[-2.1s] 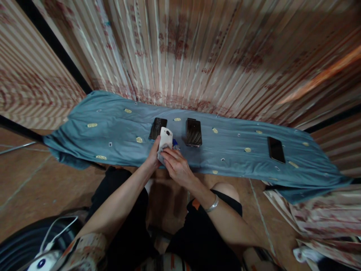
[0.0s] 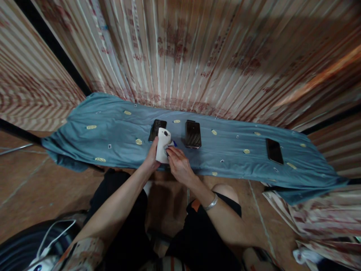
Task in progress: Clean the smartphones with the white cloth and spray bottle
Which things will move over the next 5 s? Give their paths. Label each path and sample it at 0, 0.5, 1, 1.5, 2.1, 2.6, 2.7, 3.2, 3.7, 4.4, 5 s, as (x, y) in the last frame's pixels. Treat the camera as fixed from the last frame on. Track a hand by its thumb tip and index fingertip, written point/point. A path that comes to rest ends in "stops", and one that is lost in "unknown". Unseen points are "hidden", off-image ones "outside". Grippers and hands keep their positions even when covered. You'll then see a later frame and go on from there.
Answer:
white smartphone: (163, 145) (164, 145) (163, 145) (164, 141) (163, 141) (164, 143) (164, 144) (161, 142) (167, 147) (172, 154) (174, 158)
white cloth: (168, 148) (166, 153) (167, 158) (168, 162) (175, 155) (173, 156) (173, 158) (171, 160) (176, 146) (182, 140) (176, 140)
left hand: (158, 135)/(168, 138) (160, 136)/(170, 143) (163, 137)/(167, 145) (157, 133)/(162, 137) (155, 134)/(163, 131) (156, 136)/(166, 134) (157, 136)/(167, 135) (155, 134)/(163, 134) (162, 138)/(165, 139) (170, 142)/(173, 143) (170, 142)/(180, 146)
right hand: (169, 157)/(162, 149) (163, 163)/(159, 151) (161, 163)/(161, 149) (170, 155)/(167, 147) (173, 152)/(174, 145) (175, 152)/(170, 149) (175, 152)/(170, 148) (173, 154)/(167, 149) (178, 150)/(171, 145) (185, 143)/(178, 140) (180, 143)/(173, 140)

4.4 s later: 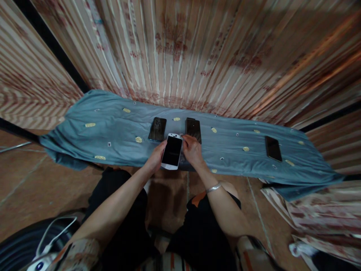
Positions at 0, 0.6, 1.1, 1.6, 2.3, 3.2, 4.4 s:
white smartphone: (172, 151) (174, 156) (172, 153) (168, 144) (165, 143) (167, 144) (170, 148)
white cloth: (182, 138) (176, 138) (168, 142) (162, 150) (163, 154) (165, 152) (165, 146)
left hand: (170, 139)/(173, 141) (170, 140)/(180, 143) (159, 136)/(176, 139) (150, 131)/(171, 135) (146, 130)/(166, 132) (150, 131)/(169, 133) (157, 133)/(173, 137)
right hand: (184, 141)/(178, 138) (180, 140)/(172, 137) (170, 148)/(164, 145) (163, 159)/(157, 158) (166, 163)/(158, 164) (170, 159)/(160, 157) (171, 156)/(160, 150)

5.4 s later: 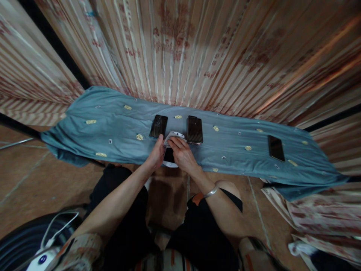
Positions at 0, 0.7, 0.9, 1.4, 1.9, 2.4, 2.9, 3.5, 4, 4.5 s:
white smartphone: (172, 150) (171, 149) (170, 148) (171, 148) (170, 148) (168, 146) (168, 144) stops
white cloth: (169, 140) (169, 141) (169, 141) (170, 141) (171, 140) (169, 142) (168, 145) (167, 147) stops
left hand: (162, 135)/(175, 133) (159, 134)/(175, 134) (158, 132)/(174, 134) (160, 133)/(174, 133) (159, 134)/(174, 134) (156, 131)/(172, 131) (154, 131)/(171, 131) (154, 127)/(171, 131) stops
right hand: (175, 150)/(166, 141) (175, 150)/(166, 141) (174, 151)/(164, 142) (177, 150)/(166, 142) (178, 149)/(168, 140) (175, 152)/(165, 144) (173, 154)/(164, 146) (171, 156)/(163, 149) (171, 157)/(163, 150) (171, 157)/(163, 152)

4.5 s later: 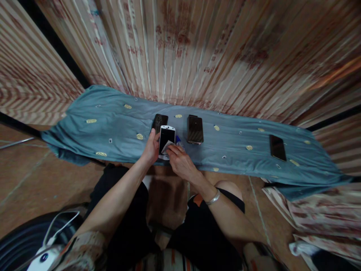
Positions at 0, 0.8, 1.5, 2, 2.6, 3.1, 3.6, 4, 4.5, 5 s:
white smartphone: (167, 142) (168, 142) (170, 146) (172, 149) (172, 150) (170, 147) (168, 144) (166, 142) (167, 140) (172, 142)
white cloth: (167, 148) (166, 148) (168, 140) (172, 137) (175, 135) (175, 136) (173, 140) (170, 145) (168, 150) (167, 149)
left hand: (154, 126)/(170, 131) (156, 127)/(171, 131) (162, 129)/(174, 134) (167, 133)/(176, 134) (165, 132)/(178, 135) (159, 131)/(174, 133) (156, 128)/(172, 130) (152, 127)/(168, 130) (153, 128)/(169, 129) (161, 129)/(174, 132)
right hand: (171, 157)/(163, 151) (170, 157)/(161, 152) (174, 151)/(165, 143) (177, 148)/(169, 138) (180, 146)/(172, 136) (180, 145)/(172, 137) (177, 149)/(170, 141) (173, 152)/(167, 148) (171, 156)/(165, 154) (169, 154)/(163, 153)

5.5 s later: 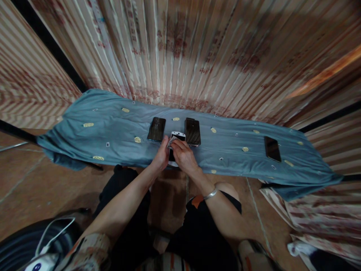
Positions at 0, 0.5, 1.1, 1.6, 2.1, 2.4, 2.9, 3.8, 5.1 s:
white smartphone: (177, 148) (177, 150) (177, 152) (176, 150) (172, 146) (169, 142) (167, 140) (169, 138) hidden
white cloth: (171, 142) (174, 140) (177, 136) (180, 135) (179, 138) (176, 144) (174, 150) (170, 166) (204, 156)
left hand: (168, 135)/(176, 138) (170, 137)/(179, 136) (171, 136)/(181, 137) (166, 135)/(179, 134) (159, 131)/(173, 131) (154, 129)/(170, 129) (151, 128)/(167, 128) (155, 128)/(168, 127) unknown
right hand: (174, 149)/(167, 145) (177, 147)/(170, 142) (180, 145)/(174, 137) (184, 143)/(177, 135) (183, 145)/(176, 138) (181, 150)/(173, 143) (178, 159)/(170, 151) (171, 169)/(164, 168) (201, 147)/(201, 148)

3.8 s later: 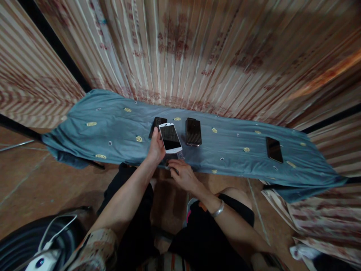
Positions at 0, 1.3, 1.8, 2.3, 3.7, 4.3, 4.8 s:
white smartphone: (170, 138) hidden (197, 132) (196, 129) hidden (195, 130) (195, 130)
white cloth: (171, 165) (204, 156) (202, 150) (201, 146) (198, 148) (208, 143) (194, 144)
right hand: (172, 168)/(164, 167) (202, 147)/(202, 148) (201, 142)/(199, 143) (201, 139)/(198, 137) (199, 142)/(197, 140) (208, 135)/(206, 134) (193, 140)/(190, 139)

